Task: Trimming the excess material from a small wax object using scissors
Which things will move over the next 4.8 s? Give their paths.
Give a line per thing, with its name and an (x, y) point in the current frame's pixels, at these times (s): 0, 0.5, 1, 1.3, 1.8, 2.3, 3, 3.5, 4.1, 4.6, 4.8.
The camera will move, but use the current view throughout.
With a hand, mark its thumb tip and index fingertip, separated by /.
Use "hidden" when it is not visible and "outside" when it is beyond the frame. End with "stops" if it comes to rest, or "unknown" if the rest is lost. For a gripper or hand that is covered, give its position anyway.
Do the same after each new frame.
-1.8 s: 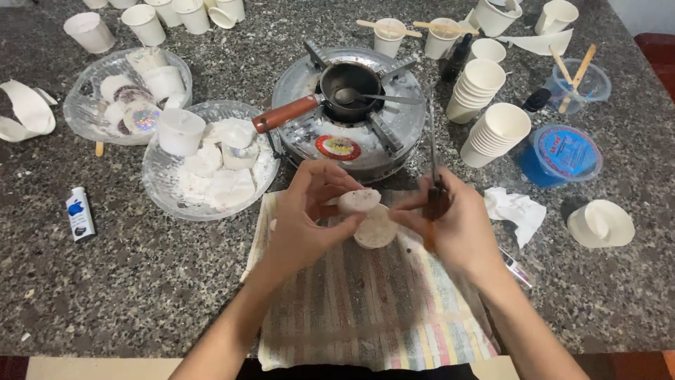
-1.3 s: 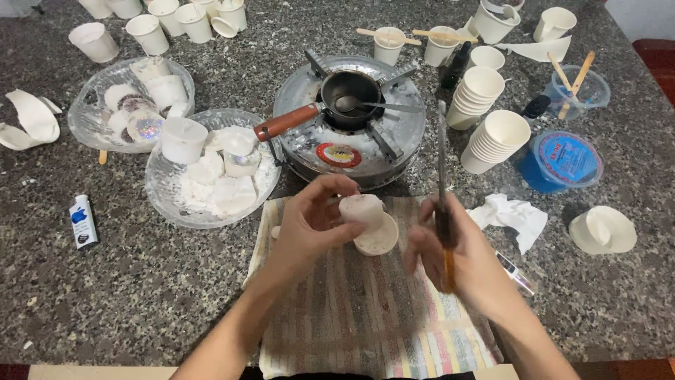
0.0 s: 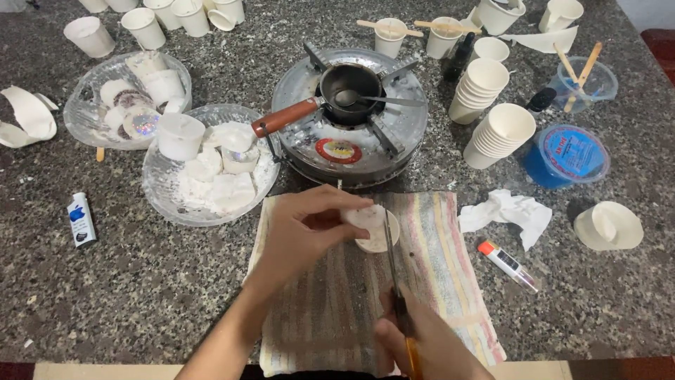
small white wax piece: (364, 216) (364, 217) (364, 220) (365, 220) (354, 203) (365, 213) (360, 202) (358, 214) (377, 204) (370, 201) (365, 200)
scissors with orange and black handles: (399, 298) (396, 299) (400, 301) (399, 301) (399, 303) (392, 301) (400, 306) (381, 309) (395, 295) (388, 298) (386, 296)
left hand: (369, 234)/(371, 203) (367, 233)/(369, 205) (369, 236)/(371, 208) (367, 233)/(372, 209) (361, 215)/(360, 183) (368, 223)/(368, 195) (351, 206)/(356, 180) (365, 218)/(378, 188) (377, 194)/(399, 173) (372, 189)/(390, 174) (369, 190)/(388, 172)
right hand: (379, 327)/(380, 332) (372, 315)/(385, 335) (379, 329)/(397, 336) (375, 321)/(389, 343) (393, 323)/(377, 330) (380, 317)/(372, 331) (397, 326)/(378, 338) (367, 343)/(365, 339) (358, 318)/(389, 311) (352, 315)/(385, 311) (354, 311)/(385, 323)

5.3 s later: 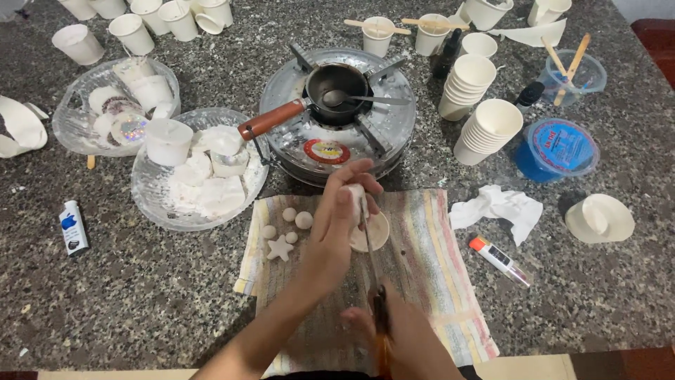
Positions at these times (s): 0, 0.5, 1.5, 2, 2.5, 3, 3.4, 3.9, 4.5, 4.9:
small white wax piece: (354, 202) (348, 194) (362, 204) (352, 209) (353, 213) (353, 216) (348, 209) (351, 212) (348, 203) (354, 205)
scissors with orange and black handles: (378, 293) (404, 291) (393, 290) (382, 293) (384, 299) (383, 298) (390, 294) (394, 293) (390, 302) (395, 296)
left hand: (342, 190)/(372, 165) (363, 206)/(359, 149) (368, 221)/(364, 177) (358, 222)/(361, 191) (358, 226)/(359, 192) (357, 226)/(360, 196) (350, 233)/(357, 181) (351, 224)/(354, 180) (354, 222)/(351, 187) (359, 221)/(346, 185)
right hand: (343, 313)/(372, 311) (381, 306)/(382, 320) (372, 327)/(374, 301) (359, 308)/(368, 321) (376, 323)/(362, 324) (369, 314)/(359, 330) (391, 299)/(393, 302) (420, 293)/(385, 335) (399, 309)/(379, 311) (407, 306)/(392, 298)

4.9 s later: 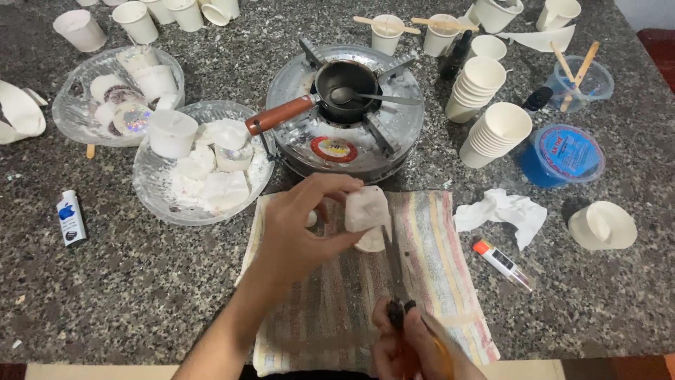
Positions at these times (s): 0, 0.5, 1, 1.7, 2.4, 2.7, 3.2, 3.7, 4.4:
small white wax piece: (366, 208) (358, 210) (349, 192) (360, 212) (357, 206) (358, 206) (362, 213) stops
scissors with orange and black handles: (401, 300) (394, 309) (416, 304) (395, 294) (384, 299) (383, 301) (382, 300) (379, 303) (375, 300)
left hand: (371, 224)/(360, 188) (371, 231)/(352, 196) (361, 217)/(351, 171) (375, 225)/(360, 200) (371, 217)/(352, 192) (373, 218)/(352, 193) (376, 224)/(351, 198) (378, 223)/(351, 199) (378, 222)/(350, 204)
right hand: (414, 311)/(397, 302) (401, 329)/(393, 302) (381, 327)/(412, 329) (354, 319)/(384, 300) (364, 312)/(358, 324) (365, 314)/(352, 317) (368, 323)/(355, 331) (362, 313)/(345, 308) (348, 305)/(348, 322)

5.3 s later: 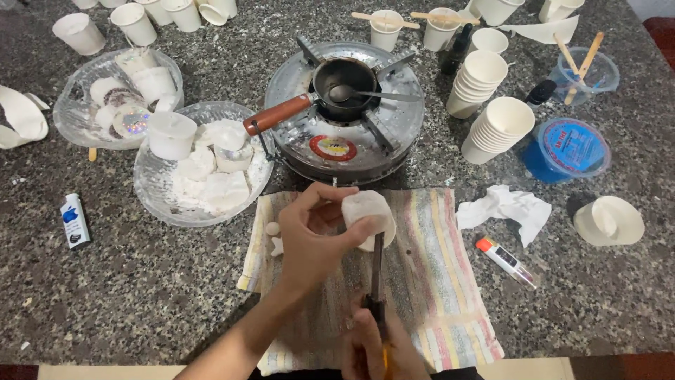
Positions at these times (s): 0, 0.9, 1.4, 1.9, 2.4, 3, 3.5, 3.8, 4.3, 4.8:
small white wax piece: (366, 212) (362, 207) (362, 207) (362, 211) (361, 215) (360, 214) (354, 197) (361, 202) (367, 229) (363, 227)
scissors with orange and black handles: (374, 302) (395, 301) (402, 294) (400, 300) (404, 296) (404, 297) (395, 295) (388, 288) (409, 294) (408, 295)
left hand: (380, 221)/(359, 200) (374, 223)/(363, 186) (374, 228)/(361, 186) (370, 229)/(360, 191) (371, 232)/(366, 198) (369, 230)/(366, 198) (358, 199)/(361, 182) (372, 217)/(375, 195) (374, 248)/(380, 215) (368, 246)/(367, 232)
right hand: (364, 312)/(345, 315) (373, 313)/(370, 335) (377, 312)/(386, 323) (377, 315)/(394, 359) (382, 332)/(398, 321) (384, 315)/(392, 337) (379, 327)/(380, 334) (349, 321)/(379, 309) (376, 360)/(393, 311) (384, 328)/(408, 328)

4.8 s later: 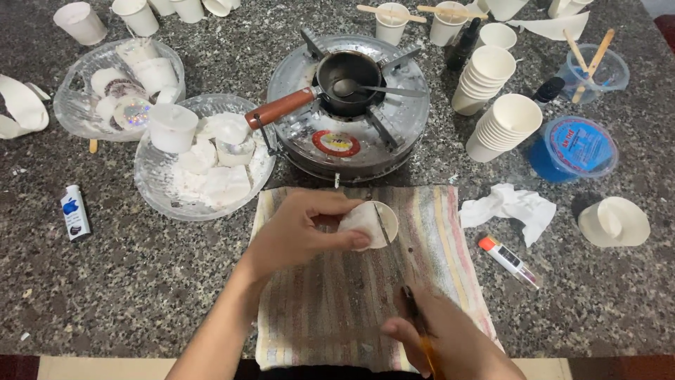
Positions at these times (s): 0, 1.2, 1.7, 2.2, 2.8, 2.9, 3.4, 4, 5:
small white wax piece: (364, 225) (361, 227) (356, 221) (355, 222) (361, 231) (361, 229) (360, 228) (363, 242) (363, 245)
scissors with orange and black handles: (408, 294) (421, 297) (418, 296) (417, 295) (419, 291) (419, 291) (412, 297) (414, 296) (426, 286)
left hand: (369, 244)/(369, 230) (369, 246)/(369, 215) (365, 236)/(364, 231) (368, 234)/(330, 232) (370, 250)/(342, 241) (369, 246)/(334, 237) (371, 246)/(326, 232) (376, 260)/(338, 251) (371, 264)/(348, 260)
right hand: (384, 327)/(407, 327) (404, 334)/(410, 287) (399, 324)/(416, 329) (387, 340)/(392, 254) (396, 331)/(396, 279) (391, 325)/(400, 290) (392, 314)/(410, 335) (384, 333)/(387, 301) (410, 325)/(410, 315)

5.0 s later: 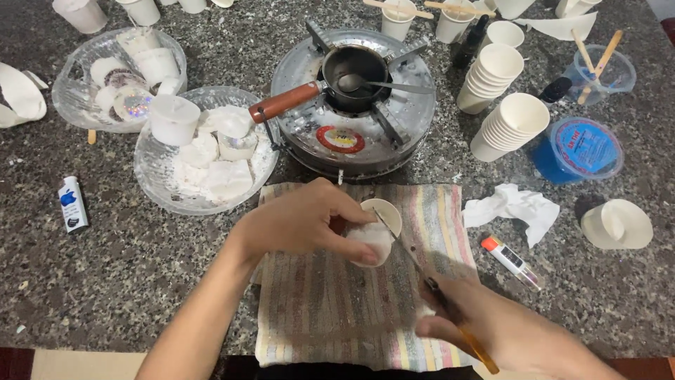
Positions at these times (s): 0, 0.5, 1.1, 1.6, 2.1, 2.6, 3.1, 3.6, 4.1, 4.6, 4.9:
small white wax piece: (369, 243) (375, 226) (377, 227) (376, 225) (372, 230) (367, 239) (366, 230) (375, 220) (367, 214) (361, 210) (360, 206)
scissors with orange and black handles: (431, 285) (425, 280) (421, 283) (412, 286) (406, 293) (426, 299) (423, 290) (432, 284) (467, 228) (425, 215) (456, 194)
left hand: (377, 262)/(354, 258) (375, 244)/(388, 217) (379, 248)/(390, 226) (383, 242)/(392, 232) (374, 242)/(387, 221) (375, 254)/(340, 248) (370, 246)/(355, 246) (388, 244)/(350, 241) (378, 229)/(381, 209) (373, 222)/(370, 200) (371, 221)/(369, 197)
right hand: (415, 325)/(414, 314) (426, 319)/(410, 267) (395, 303)/(419, 324) (389, 307)/(402, 312) (389, 324)/(390, 329) (419, 361)/(412, 282) (402, 312)/(429, 335) (445, 276)/(422, 325) (426, 252)/(454, 244) (414, 235)/(422, 225) (397, 219)/(420, 209)

